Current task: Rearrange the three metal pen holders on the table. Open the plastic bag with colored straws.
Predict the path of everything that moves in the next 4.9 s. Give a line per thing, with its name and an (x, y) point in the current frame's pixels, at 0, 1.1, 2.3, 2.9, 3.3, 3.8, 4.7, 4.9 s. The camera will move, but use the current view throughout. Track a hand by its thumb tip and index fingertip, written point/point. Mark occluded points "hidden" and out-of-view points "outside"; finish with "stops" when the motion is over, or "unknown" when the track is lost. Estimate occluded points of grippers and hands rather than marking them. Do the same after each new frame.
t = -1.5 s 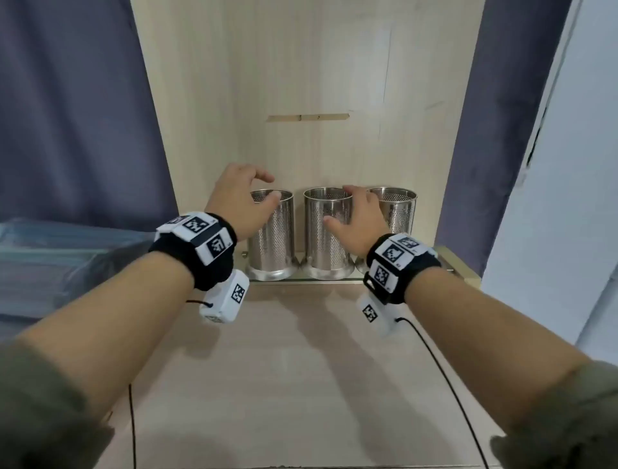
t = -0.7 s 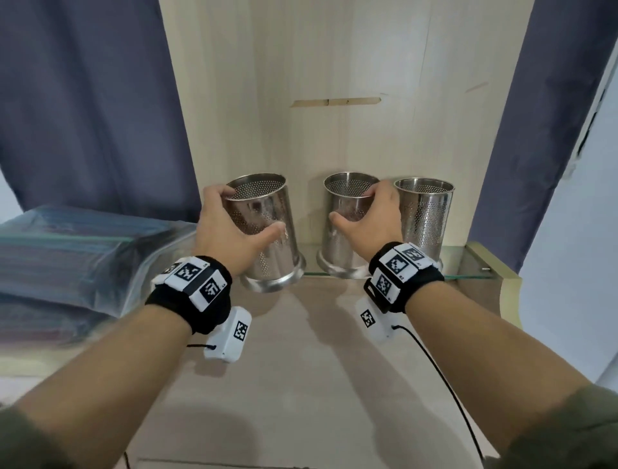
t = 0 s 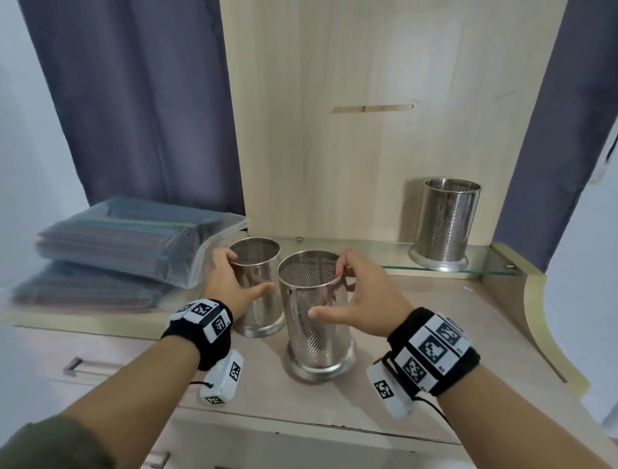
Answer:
perforated metal pen holder: (257, 287) (257, 264) stops
perforated metal pen holder: (316, 314) (246, 326) (245, 323) (247, 327) (240, 330) (234, 329) stops
perforated metal pen holder: (445, 224) (445, 224) (453, 273) (464, 305) (470, 301) stops
clear plastic bag of colored straws: (137, 239) (137, 239) (137, 239) (137, 239) (137, 239) (137, 239) (131, 233) (155, 202)
left hand: (271, 288)/(238, 260) (267, 317)/(218, 273) (265, 314)/(216, 276) (265, 320)/(204, 270) (179, 278)/(164, 265) (166, 288)/(158, 213) (174, 253)/(171, 209) (182, 228)/(172, 172)
right hand: (308, 316)/(336, 279) (395, 230)/(416, 206) (438, 256)/(488, 239) (443, 291)/(486, 247) (239, 316)/(262, 256) (207, 305)/(265, 250) (205, 315)/(251, 260) (203, 314)/(248, 262)

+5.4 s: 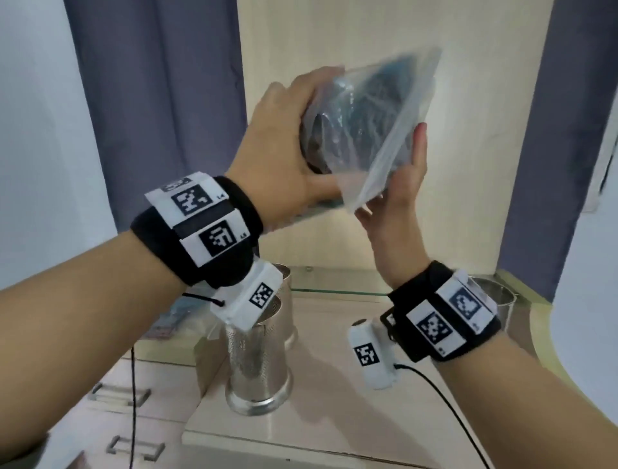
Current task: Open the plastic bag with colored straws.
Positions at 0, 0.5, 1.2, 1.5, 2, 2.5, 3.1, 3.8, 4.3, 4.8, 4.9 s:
perforated metal pen holder: (486, 314) (486, 314) (486, 314) (473, 337) (484, 343) stops
clear plastic bag of colored straws: (352, 140) (401, 292) (397, 319) (401, 322) (409, 319) (401, 322) (403, 323) (400, 321) (401, 322) stops
left hand: (375, 177)/(347, 91) (431, 297)/(393, 240) (428, 305)/(376, 226) (424, 303)/(385, 242) (409, 239)/(408, 255) (399, 250)/(406, 266) (407, 257)/(411, 268) (399, 248)/(403, 266) (398, 245)/(393, 245) (388, 235)/(397, 246) (397, 227)/(399, 241)
right hand: (397, 159)/(413, 123) (448, 234)/(425, 201) (449, 269)/(467, 250) (448, 299)/(471, 278) (432, 234)/(428, 250) (404, 244)/(411, 266) (403, 239)/(413, 265) (409, 252)/(418, 263) (404, 231)/(409, 251) (421, 237)/(423, 249) (413, 231)/(416, 239)

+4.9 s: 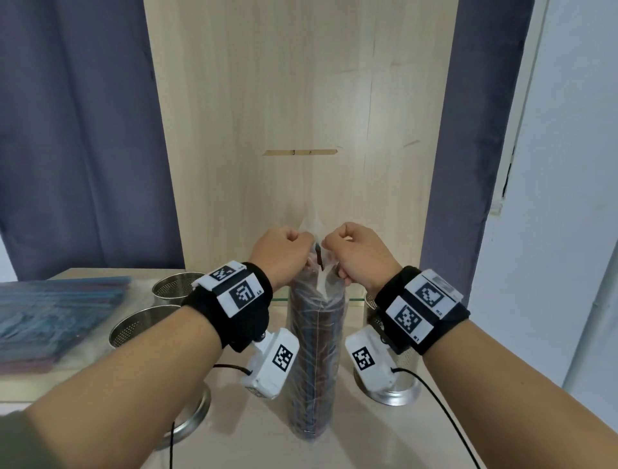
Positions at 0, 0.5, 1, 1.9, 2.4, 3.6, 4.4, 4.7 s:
clear plastic bag of colored straws: (316, 335) (315, 334) (313, 337) (310, 340) (312, 337) (305, 352) (303, 364) (301, 360)
left hand: (309, 233)/(310, 247) (293, 233)/(297, 223) (307, 271)/(316, 274) (308, 226)/(307, 251) (296, 252)/(278, 215) (287, 328)/(275, 247) (297, 370)/(302, 288) (302, 363)/(264, 259)
right hand: (325, 237)/(327, 245) (345, 236)/(337, 230) (333, 267)/(331, 269) (335, 233)/(330, 243) (330, 250)/(350, 220) (321, 330)/(342, 246) (310, 364)/(298, 286) (309, 332)/(339, 272)

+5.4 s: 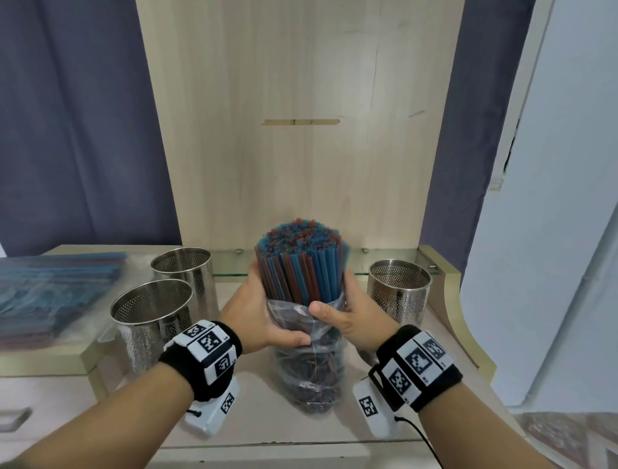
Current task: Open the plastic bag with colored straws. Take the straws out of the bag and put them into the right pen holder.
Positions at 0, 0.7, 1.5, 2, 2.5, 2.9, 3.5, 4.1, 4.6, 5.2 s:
clear plastic bag of colored straws: (306, 321) (304, 316) (304, 308) stops
bunch of blue and red straws: hidden hidden (332, 278) (334, 257) (349, 215) (399, 179) (421, 223) (395, 269) (383, 264) (383, 264)
left hand: (311, 340)/(278, 254) (312, 327)/(265, 252) (312, 326)/(262, 250) (311, 320)/(258, 250) (307, 317)/(260, 256) stops
right hand: (309, 303)/(318, 266) (316, 266)/(329, 251) (318, 247)/(327, 246) (331, 224)/(334, 224) (352, 171)/(350, 169) (413, 125)/(418, 120) (426, 171)/(430, 167) (379, 237)/(395, 241) (396, 269)/(398, 249) (375, 283)/(422, 233)

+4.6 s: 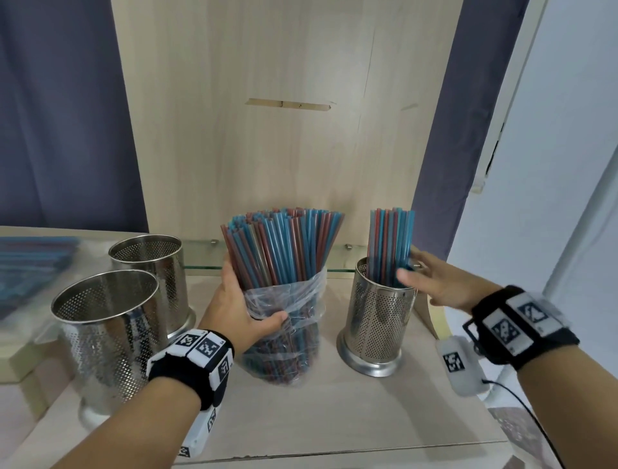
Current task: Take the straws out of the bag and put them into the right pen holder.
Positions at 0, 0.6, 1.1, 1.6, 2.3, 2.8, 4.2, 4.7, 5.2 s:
perforated metal pen holder: (378, 317) (378, 317) (378, 317) (378, 317) (378, 317) (378, 317) (378, 317) (384, 308) (387, 307)
bunch of blue and red straws: hidden hidden hidden (312, 262) (326, 243) (397, 172) (383, 259) hidden hidden
left hand: (285, 315)/(242, 251) (286, 314)/(241, 250) (285, 313)/(240, 249) (286, 315)/(237, 247) (285, 314)/(233, 244) (284, 315)/(236, 247) (284, 316)/(239, 250) (286, 316)/(243, 251) (292, 302)/(238, 247)
right hand: (390, 266)/(388, 245) (365, 281)/(414, 230) (295, 241)/(333, 224) (290, 244)/(301, 237) (315, 211)/(317, 220) (407, 124)/(411, 122) (384, 254)/(426, 220) (360, 299)/(392, 260) (359, 295)/(397, 256)

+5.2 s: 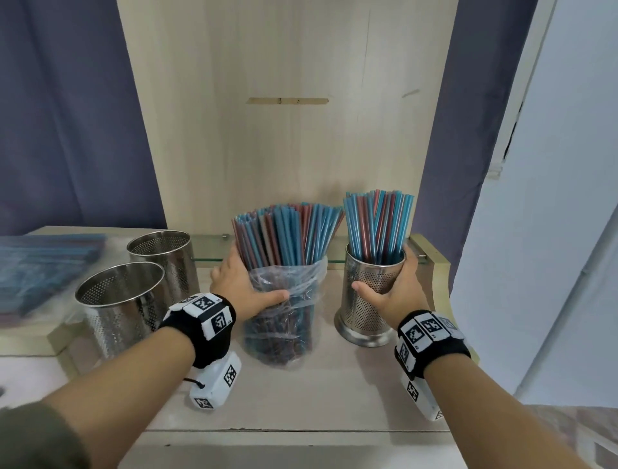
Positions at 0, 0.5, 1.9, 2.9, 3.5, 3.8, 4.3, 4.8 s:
bunch of blue and red straws: hidden (251, 266) (215, 124) (212, 288) (215, 209) (189, 137) (313, 129) (367, 218)
left hand: (290, 291)/(240, 240) (274, 238)/(243, 272) (213, 46)/(211, 71) (255, 219)/(230, 237) (222, 152)/(227, 169) (175, 66)/(177, 85) (297, 52)/(306, 75) (389, 178)/(360, 183)

